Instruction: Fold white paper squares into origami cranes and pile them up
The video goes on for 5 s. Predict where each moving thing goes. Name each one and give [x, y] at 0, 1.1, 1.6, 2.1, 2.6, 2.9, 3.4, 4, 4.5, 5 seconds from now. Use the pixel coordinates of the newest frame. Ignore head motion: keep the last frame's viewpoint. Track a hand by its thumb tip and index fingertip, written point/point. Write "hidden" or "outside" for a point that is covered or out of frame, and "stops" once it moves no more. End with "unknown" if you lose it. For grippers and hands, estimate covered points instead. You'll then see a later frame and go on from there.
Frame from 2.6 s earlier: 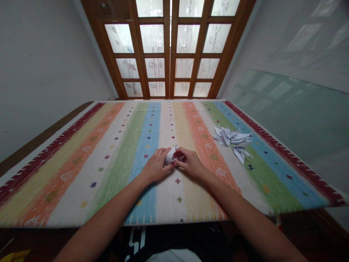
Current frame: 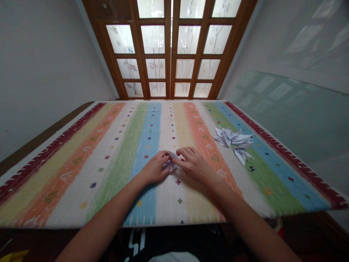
left hand: [169, 167]/[174, 164] [172, 164]/[174, 165] [168, 165]/[169, 161] [159, 167]/[169, 161] [162, 165]/[170, 163] [163, 165]/[171, 162] [165, 161]/[170, 150] [168, 162]/[171, 157] [163, 163]/[170, 162] [165, 163]/[169, 163]
right hand: [179, 161]/[172, 162] [175, 160]/[169, 153] [178, 163]/[170, 156] [175, 167]/[171, 167] [175, 167]/[175, 160] [176, 168]/[174, 161] [179, 161]/[176, 146] [182, 155]/[177, 152] [177, 168]/[176, 165] [179, 161]/[179, 164]

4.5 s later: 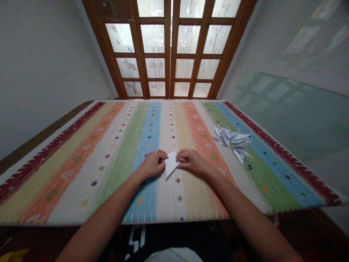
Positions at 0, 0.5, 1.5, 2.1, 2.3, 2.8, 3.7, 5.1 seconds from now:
white folded origami paper: [171, 164] [172, 165] [175, 162] [174, 164] [173, 165] [173, 159] [172, 155] [171, 159]
left hand: [163, 162]/[169, 161] [165, 162]/[168, 162] [168, 160]/[170, 161] [170, 155]/[169, 162] [175, 157]/[171, 159] [173, 156]/[174, 157] [167, 158]/[170, 152] [168, 155]/[168, 149]
right hand: [177, 167]/[176, 164] [179, 160]/[178, 163] [177, 160]/[179, 153] [178, 155]/[178, 147] [179, 159]/[175, 149] [177, 154]/[177, 151] [178, 156]/[178, 156] [176, 157]/[176, 155]

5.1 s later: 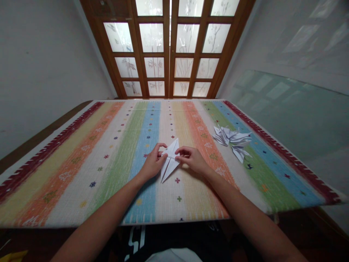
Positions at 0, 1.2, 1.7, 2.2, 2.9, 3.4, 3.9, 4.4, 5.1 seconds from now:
left hand: [168, 155]/[168, 149] [168, 163]/[168, 166] [164, 162]/[168, 165] [163, 162]/[167, 164] [163, 162]/[163, 165] [164, 163]/[166, 164] [162, 164]/[165, 166] [162, 165]/[168, 164] [169, 167]/[173, 169]
right hand: [176, 157]/[176, 155] [176, 161]/[175, 163] [176, 158]/[174, 160] [174, 158]/[169, 159] [175, 158]/[169, 160] [174, 156]/[170, 156] [174, 161]/[172, 162] [176, 161]/[174, 161] [177, 168]/[174, 162]

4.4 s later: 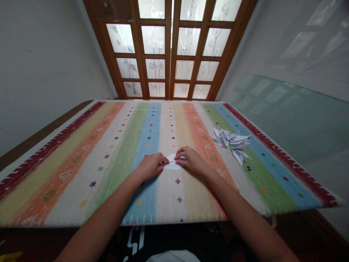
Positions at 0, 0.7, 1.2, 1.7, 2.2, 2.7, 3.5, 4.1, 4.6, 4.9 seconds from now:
left hand: [162, 165]/[168, 165] [170, 168]/[173, 170] [169, 167]/[172, 163] [171, 167]/[173, 161] [171, 166]/[170, 159] [169, 166]/[170, 161] [169, 169]/[167, 170] [164, 164]/[166, 168] stops
right hand: [176, 162]/[175, 162] [177, 169]/[175, 163] [177, 165]/[174, 163] [179, 163]/[175, 163] [180, 162]/[176, 157] [179, 164]/[175, 167] [175, 168]/[174, 169] [176, 163]/[170, 163] [175, 163]/[168, 161] [175, 163]/[171, 163]

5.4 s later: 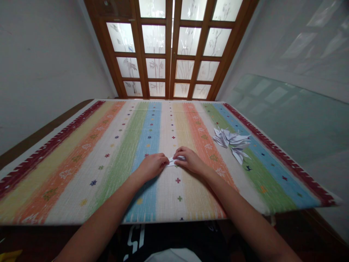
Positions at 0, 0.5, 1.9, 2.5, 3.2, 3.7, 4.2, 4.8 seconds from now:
white folded origami paper: [172, 161] [177, 161] [174, 155] [174, 155] [174, 154] [172, 155] [173, 157] [175, 153]
left hand: [164, 164]/[168, 167] [174, 167]/[173, 167] [174, 155]/[171, 159] [174, 155]/[171, 159] [171, 153]/[167, 151] [168, 158]/[171, 152] [172, 155]/[167, 154] [174, 154]/[174, 154]
right hand: [175, 162]/[173, 161] [177, 167]/[173, 161] [174, 154]/[177, 155] [175, 153]/[175, 157] [176, 152]/[179, 151] [176, 157]/[174, 154] [175, 155]/[180, 149] [174, 155]/[176, 151]

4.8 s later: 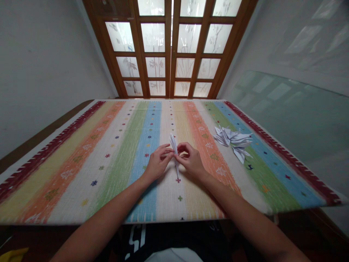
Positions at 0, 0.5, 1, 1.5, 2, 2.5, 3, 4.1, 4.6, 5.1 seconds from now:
left hand: [174, 153]/[175, 153] [171, 152]/[166, 145] [174, 156]/[173, 151] [175, 156]/[168, 154] [172, 155]/[171, 154] [174, 156]/[173, 152] [172, 154]/[171, 147] [177, 159]/[174, 154] [175, 160]/[169, 151] [176, 161]/[168, 152]
right hand: [174, 154]/[176, 150] [176, 159]/[170, 155] [175, 154]/[177, 153] [174, 156]/[175, 150] [176, 154]/[176, 153] [175, 154]/[174, 152] [178, 151]/[175, 151] [175, 155]/[179, 148] [174, 157]/[174, 149] [173, 156]/[177, 145]

